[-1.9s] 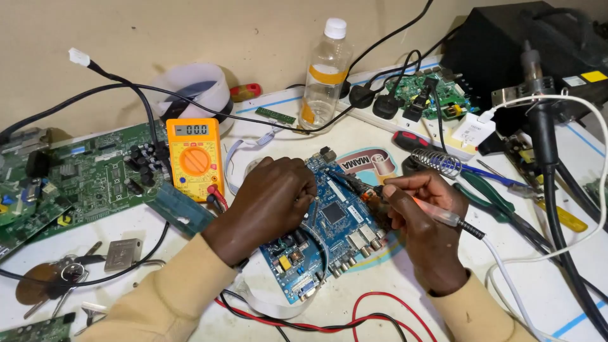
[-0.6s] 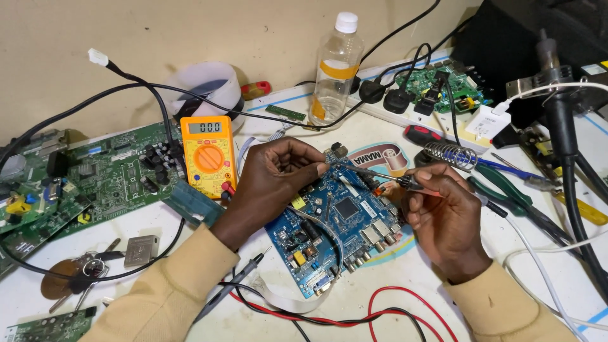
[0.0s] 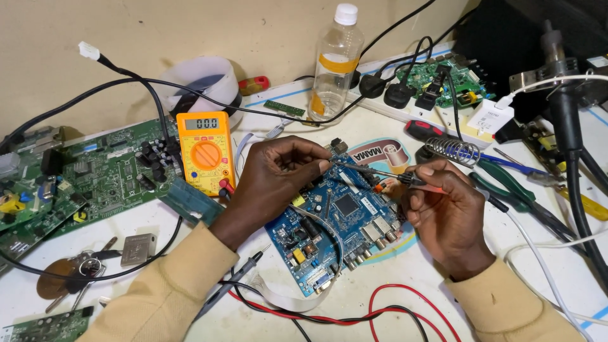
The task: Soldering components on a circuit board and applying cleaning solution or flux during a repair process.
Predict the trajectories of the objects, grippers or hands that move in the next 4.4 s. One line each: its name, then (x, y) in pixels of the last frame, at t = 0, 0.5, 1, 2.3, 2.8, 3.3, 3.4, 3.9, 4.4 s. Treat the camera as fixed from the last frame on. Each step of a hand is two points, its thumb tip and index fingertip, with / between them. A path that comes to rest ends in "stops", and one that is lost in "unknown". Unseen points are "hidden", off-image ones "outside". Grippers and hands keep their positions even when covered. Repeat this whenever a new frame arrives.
soldering iron with translucent handle: (427, 185) (426, 185) (426, 186) (438, 187) (437, 199) (437, 198) (437, 198) (445, 197) (443, 194)
right hand: (425, 173)/(410, 169) (424, 175)/(410, 170) (422, 173)/(409, 170) (415, 174)/(416, 166) (421, 199)/(428, 182) (422, 197)/(427, 181) (422, 196)/(428, 180) (428, 189)/(437, 176) (426, 189)/(434, 174)

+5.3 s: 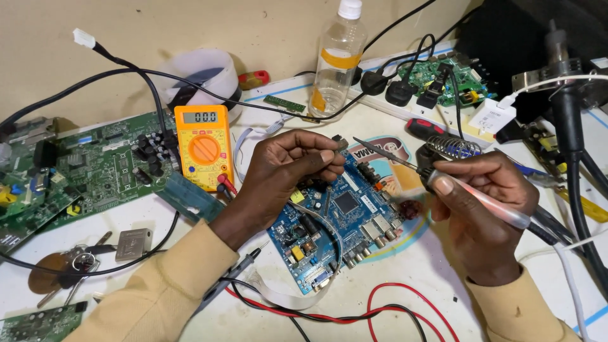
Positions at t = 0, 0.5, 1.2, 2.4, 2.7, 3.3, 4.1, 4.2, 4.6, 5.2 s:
soldering iron with translucent handle: (456, 187) (461, 186) (449, 200) (444, 198) (443, 198) (445, 189) (450, 198) (444, 197) (437, 199) (436, 200)
right hand: (441, 181)/(444, 168) (452, 182)/(451, 166) (437, 197)/(439, 179) (432, 197)/(434, 179) (425, 192)/(433, 178) (424, 180)/(434, 168) (440, 195)/(443, 177) (433, 196)/(437, 176) (424, 197)/(430, 179) (422, 198)/(429, 181)

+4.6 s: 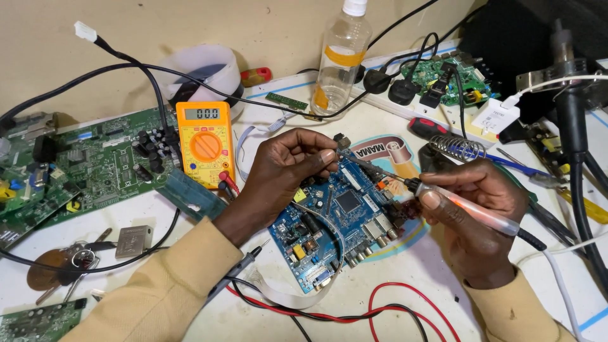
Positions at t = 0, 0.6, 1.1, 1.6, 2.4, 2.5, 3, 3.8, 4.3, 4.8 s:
soldering iron with translucent handle: (441, 198) (440, 199) (446, 198) (444, 197) (468, 195) (558, 190) outside (492, 154) stops
left hand: (331, 156)/(333, 145) (332, 157)/(335, 145) (332, 157)/(334, 146) (333, 158)/(335, 146) (331, 154)/(332, 143) (330, 153)/(333, 139) (332, 156)/(338, 143) (334, 157)/(345, 143) (347, 181)/(364, 147) (346, 158)/(353, 162)
right hand: (428, 196)/(434, 178) (426, 196)/(432, 179) (433, 196)/(438, 177) (431, 193)/(436, 177) (450, 184)/(459, 170) (514, 184)/(516, 163) outside/(601, 197) (424, 203)/(439, 190) (364, 179)/(366, 170) (357, 166)/(361, 158)

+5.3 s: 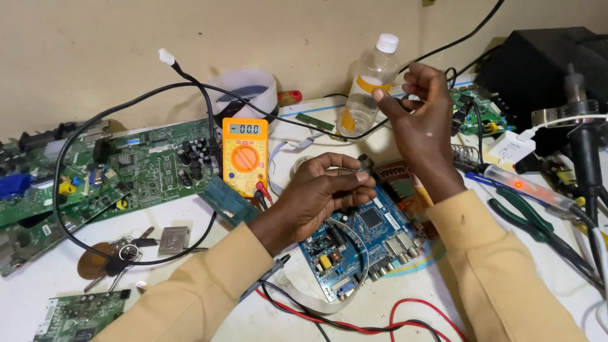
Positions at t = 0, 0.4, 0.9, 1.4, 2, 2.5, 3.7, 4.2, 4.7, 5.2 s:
clear plastic bottle with orange label: (370, 88) (431, 54) (446, 202) (469, 204) (466, 201) (409, 79) (400, 90) stops
left hand: (363, 174)/(362, 167) (361, 176)/(367, 171) (358, 178)/(364, 170) (360, 180)/(367, 174) (366, 179)/(368, 174) (366, 179)/(365, 177) (369, 170)/(367, 173) (262, 46)/(263, 49) (289, 97)/(304, 92) (338, 197)/(324, 199)
right hand: (374, 93)/(411, 67) (399, 55)/(468, 16) (423, 219)/(438, 168) (435, 216)/(429, 168) (423, 215)/(431, 163) (388, 73)/(442, 33) (378, 172)/(376, 165) (390, 174)/(385, 170) (403, 184)/(397, 178) (390, 202)/(398, 188)

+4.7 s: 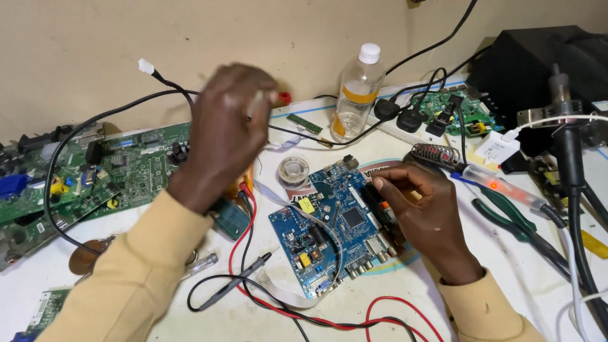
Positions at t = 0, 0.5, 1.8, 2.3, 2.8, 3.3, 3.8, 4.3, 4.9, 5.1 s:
blue circuit board: (337, 228) (338, 227) (376, 164) (367, 161) (377, 133) (376, 153) (370, 167) (372, 168) stops
left hand: (263, 98)/(278, 93) (317, 195)/(304, 197) (317, 147)/(312, 141) (308, 136)/(302, 129) (314, 143)/(310, 134) (340, 179)/(354, 164) (342, 169)/(331, 171) (346, 179)/(354, 168) (347, 184)/(348, 178) (348, 186)/(354, 176)
right hand: (376, 182)/(372, 176) (369, 200)/(378, 186) (452, 161)/(478, 140) (443, 159)/(449, 135) (434, 168)/(435, 178) (445, 174)/(454, 167) (440, 169)/(438, 159) (439, 165)/(433, 159) (441, 166)/(432, 158) (443, 165)/(433, 151)

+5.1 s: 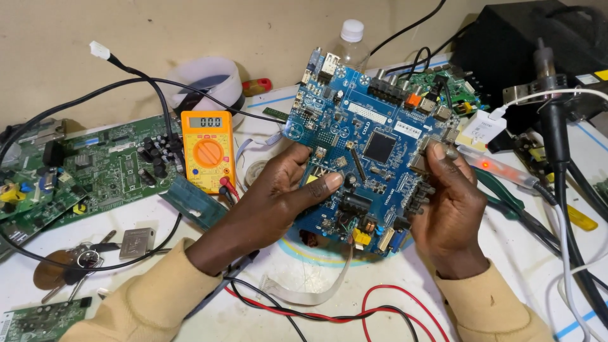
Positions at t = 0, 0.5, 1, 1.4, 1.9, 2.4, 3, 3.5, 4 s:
left hand: (337, 177)/(343, 165) (336, 177)/(346, 151) (334, 171)/(303, 174) (337, 172)/(349, 136) (339, 176)/(348, 154) (334, 174)/(315, 174) (331, 168)/(322, 162) (326, 160)/(322, 165) (283, 121)/(300, 123)
right hand: (435, 148)/(424, 134) (429, 150)/(418, 149) (429, 147)/(412, 144) (427, 147)/(408, 140) (430, 149)/(413, 140) stops

